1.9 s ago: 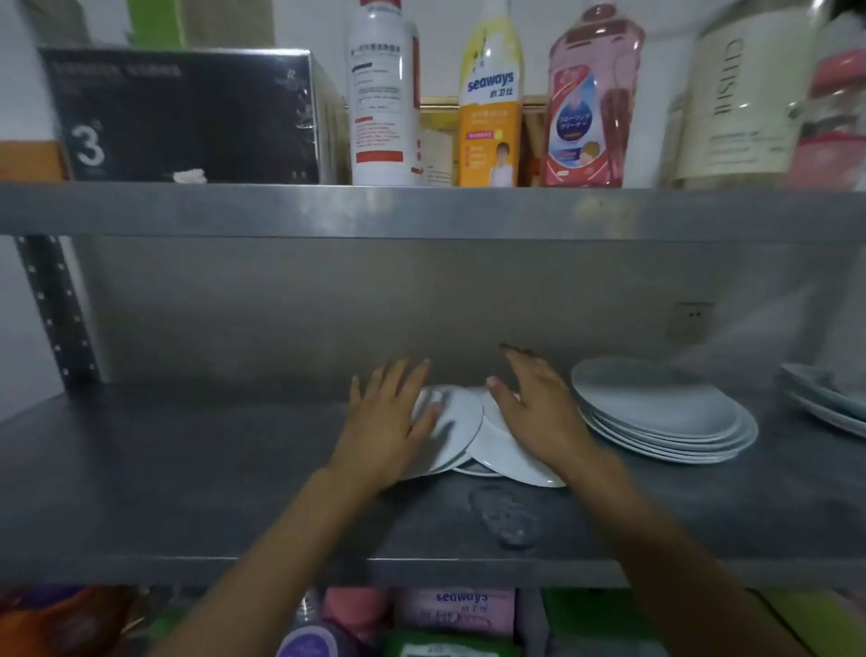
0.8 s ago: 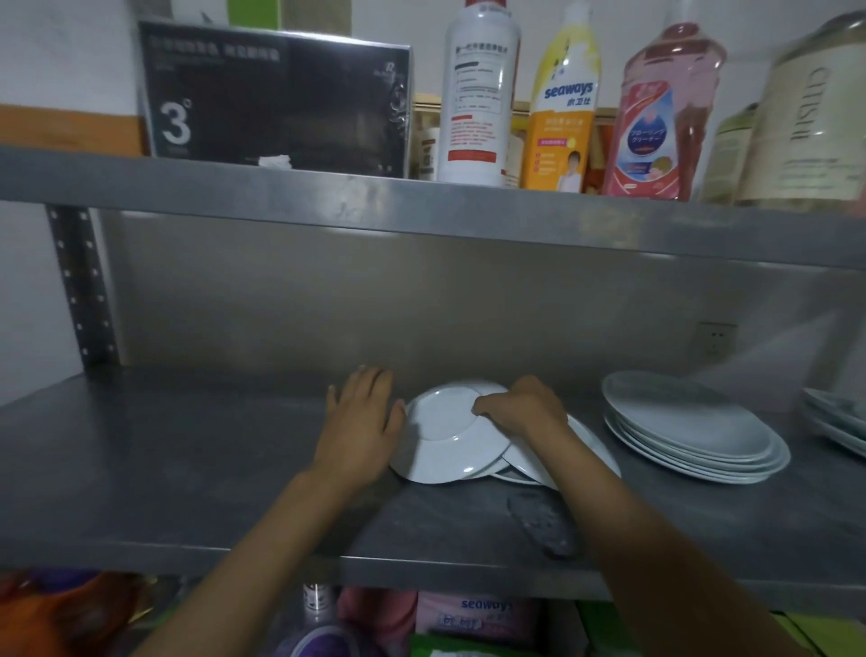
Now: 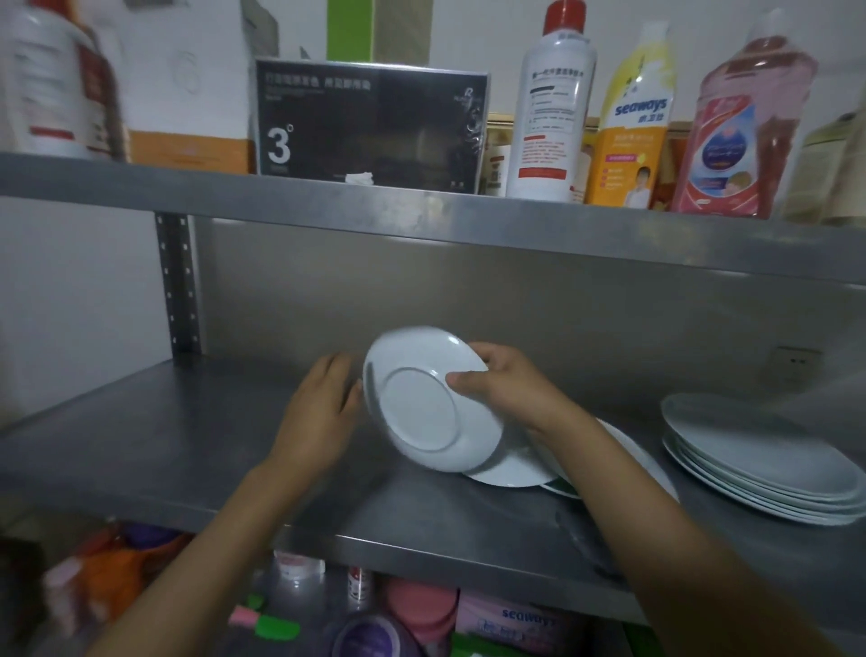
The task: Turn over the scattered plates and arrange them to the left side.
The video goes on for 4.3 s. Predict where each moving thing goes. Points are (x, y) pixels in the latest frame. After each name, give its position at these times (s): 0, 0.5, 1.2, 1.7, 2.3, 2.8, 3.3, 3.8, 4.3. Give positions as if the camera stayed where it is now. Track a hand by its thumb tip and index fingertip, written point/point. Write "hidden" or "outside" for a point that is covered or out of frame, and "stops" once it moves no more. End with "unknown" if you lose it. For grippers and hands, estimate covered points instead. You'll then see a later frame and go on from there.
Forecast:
small white plate: (430, 400) (403, 369) (369, 420) (340, 445) (345, 449) stops
large white plate: (622, 458) (622, 458) (622, 458) (622, 458) (622, 458) (622, 458) (591, 449) (596, 453) (600, 446)
left hand: (357, 382)/(359, 365) (335, 358)/(341, 376) (300, 433)/(298, 435) (276, 456)/(270, 460) (277, 440)/(260, 446) (471, 416)/(463, 416) (561, 445)/(560, 432) (566, 454)/(565, 438) (567, 477)/(560, 441)
right hand: (450, 379)/(443, 363) (448, 399)/(419, 390) (470, 446)/(433, 399) (465, 452)/(431, 406) (488, 448)/(449, 404) (591, 447)/(554, 400) (604, 474)/(607, 433) (601, 512)/(605, 442) (621, 489)/(618, 452)

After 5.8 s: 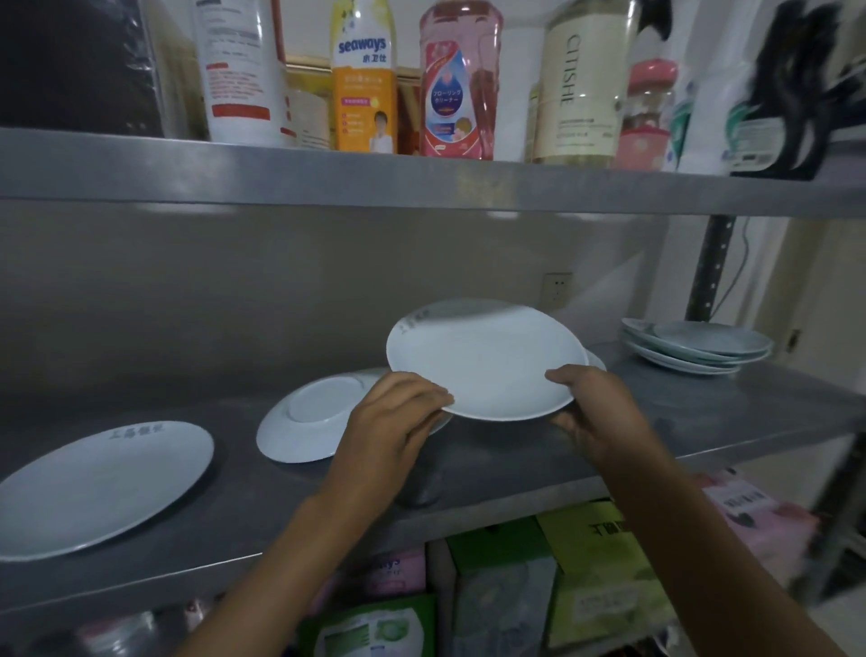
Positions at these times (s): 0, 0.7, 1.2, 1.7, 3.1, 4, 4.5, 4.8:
large white plate: (487, 359) (544, 470) (541, 466) (537, 470) (304, 495) stops
small white plate: (318, 416) (318, 416) (318, 416) (318, 416) (323, 415) (276, 390) (189, 326) (135, 365)
left hand: (439, 407)/(447, 393) (477, 501)/(483, 493) (484, 502)/(490, 497) (477, 511)/(485, 495) (274, 449)/(255, 408) (228, 440)/(219, 411) (146, 444)/(140, 411) (58, 429)/(8, 363)
right hand: (545, 374)/(550, 366) (639, 374)/(639, 393) (615, 398)/(611, 411) (594, 400)/(590, 411) (381, 395)/(386, 394) (322, 361)/(323, 360) (255, 348)/(242, 352) (229, 380)/(216, 369)

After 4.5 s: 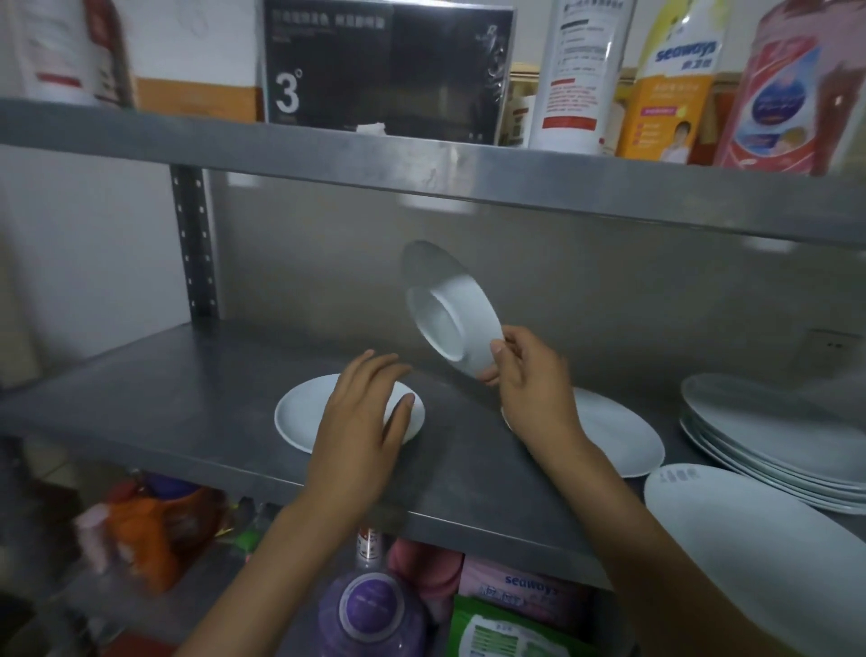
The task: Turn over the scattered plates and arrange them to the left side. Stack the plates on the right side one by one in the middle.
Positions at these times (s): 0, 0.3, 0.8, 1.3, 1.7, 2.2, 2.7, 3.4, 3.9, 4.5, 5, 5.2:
small white plate: (452, 309) (409, 331) (371, 361) (313, 373) (307, 397) (317, 407) (334, 411) stops
large white plate: (609, 432) (609, 432) (609, 432) (609, 432) (609, 432) (609, 432) (609, 432) (609, 432) (584, 422) (576, 369) (679, 405) (709, 434)
left hand: (405, 397)/(406, 369) (363, 367)/(351, 310) (354, 383)/(351, 361) (308, 423)/(309, 406) (304, 445)/(309, 428) (322, 456)/(321, 433) (339, 428)/(333, 415) (500, 421)/(501, 395) (500, 423)/(505, 397) (529, 406)/(501, 337) (639, 447)/(629, 430) (668, 471)/(663, 451)
right hand: (498, 341)/(486, 341) (473, 363)/(463, 351) (425, 399)/(410, 379) (417, 409)/(405, 369) (433, 409)/(430, 370) (433, 413)/(434, 376) (463, 412)/(464, 374) (564, 452)/(558, 415) (558, 466)/(546, 455) (622, 433)/(577, 404) (760, 486)/(721, 444) (861, 518)/(817, 446)

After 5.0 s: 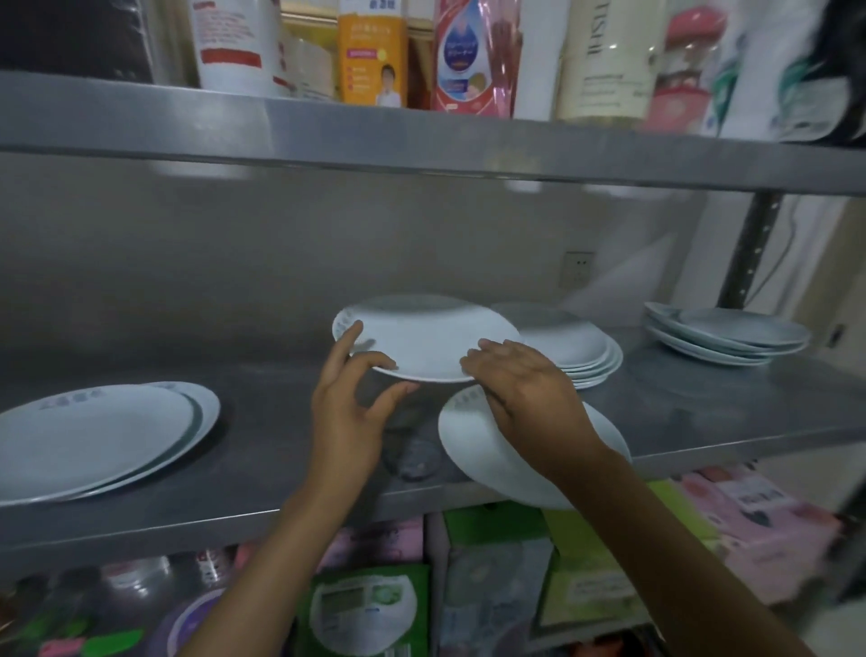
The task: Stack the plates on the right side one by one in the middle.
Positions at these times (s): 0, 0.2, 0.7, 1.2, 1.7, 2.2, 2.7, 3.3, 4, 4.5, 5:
large white plate: (426, 337) (448, 355) (494, 415) (498, 430) (500, 433) (510, 442) stops
large white plate: (558, 335) (558, 335) (558, 335) (558, 335) (558, 335) (558, 335) (539, 331) (536, 333) (535, 299) (536, 330) (549, 378)
left hand: (407, 384)/(394, 371) (430, 398)/(418, 382) (474, 465)/(464, 450) (482, 486)/(473, 464) (475, 490)/(472, 458) (482, 394)/(481, 370) (446, 372)/(443, 351) (413, 372)/(423, 362) (432, 361)/(422, 318) (526, 379)/(517, 346) (592, 422)/(581, 423)
right hand: (503, 388)/(471, 362) (568, 390)/(537, 344) (615, 410)/(597, 364) (622, 419)/(616, 378) (600, 411)/(596, 374) (541, 377)/(536, 348) (499, 356)/(518, 364) (505, 351)/(506, 356) (555, 333)/(544, 332) (626, 377)/(600, 364) (655, 417)/(638, 390)

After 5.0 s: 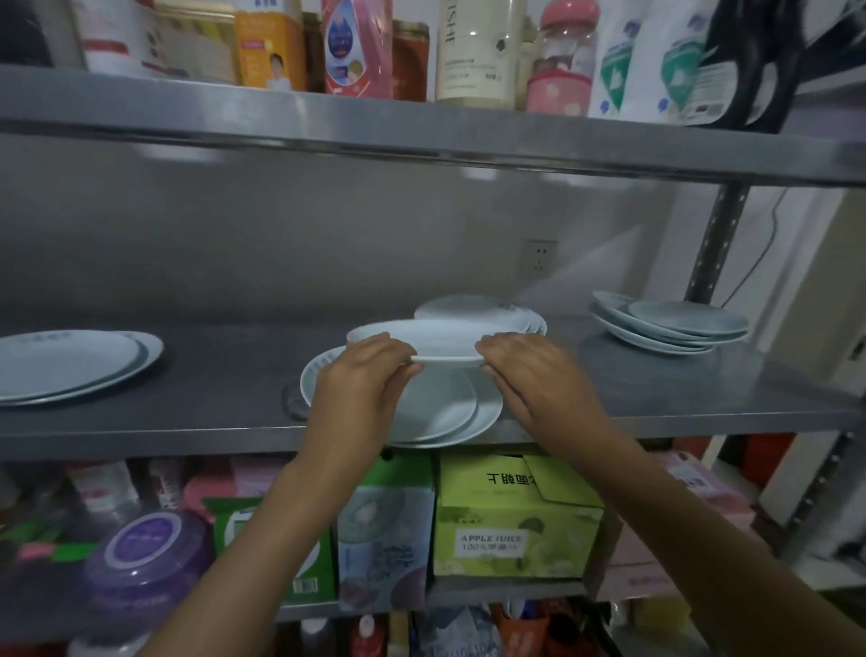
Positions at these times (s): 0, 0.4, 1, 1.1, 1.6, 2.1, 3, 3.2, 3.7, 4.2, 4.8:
large white plate: (436, 340) (457, 371) (441, 384) (440, 385) (442, 390) (434, 393) stops
small white plate: (474, 310) (474, 310) (474, 310) (474, 310) (474, 310) (474, 310) (486, 319) (480, 318) (471, 315) (443, 285) (272, 277)
left hand: (415, 363)/(411, 364) (424, 411)/(418, 407) (413, 427)/(410, 426) (415, 430)/(412, 422) (412, 411)/(416, 391) (380, 353)/(385, 319) (280, 318)/(299, 309) (283, 317)/(302, 310) (283, 315)/(299, 307) (262, 312)/(281, 301) (156, 297)/(149, 252)
right hand: (492, 369)/(482, 345) (558, 367)/(544, 345) (558, 367)/(545, 350) (553, 369)/(541, 351) (531, 362)/(520, 343) (466, 325)/(462, 317) (440, 335)/(438, 346) (449, 339)/(431, 335) (445, 333)/(428, 330) (420, 283)/(414, 283) (229, 294)/(202, 275)

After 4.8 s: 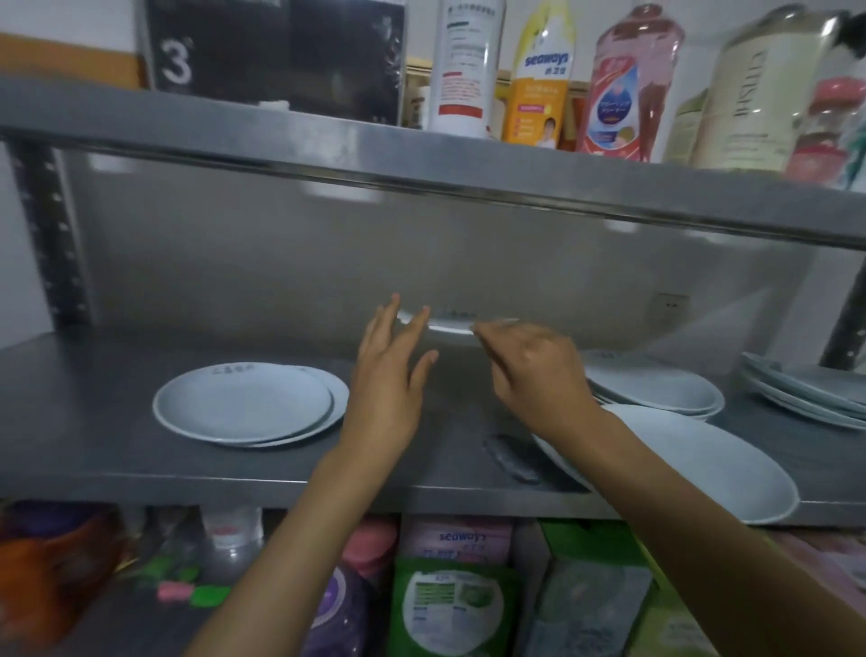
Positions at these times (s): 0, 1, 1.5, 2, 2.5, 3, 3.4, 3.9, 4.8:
small white plate: (451, 322) (322, 362) (309, 385) (295, 392) stops
white plate with lettering: (652, 382) (652, 382) (652, 382) (652, 382) (652, 382) (652, 382) (652, 382) (709, 330) (731, 326)
left hand: (431, 350)/(428, 305) (301, 409)/(304, 396) (286, 429)/(292, 422) (274, 433)/(286, 435) (323, 427)/(332, 403) (475, 395)/(483, 359) (547, 351)/(550, 328) (569, 354)/(572, 334) (561, 355)/(566, 343)
right hand: (508, 353)/(480, 332) (419, 406)/(417, 364) (407, 417)/(407, 372) (401, 418)/(403, 374) (416, 403)/(419, 356) (544, 360)/(542, 315) (650, 381)/(649, 363) (635, 386)/(674, 398) (644, 360)/(641, 357)

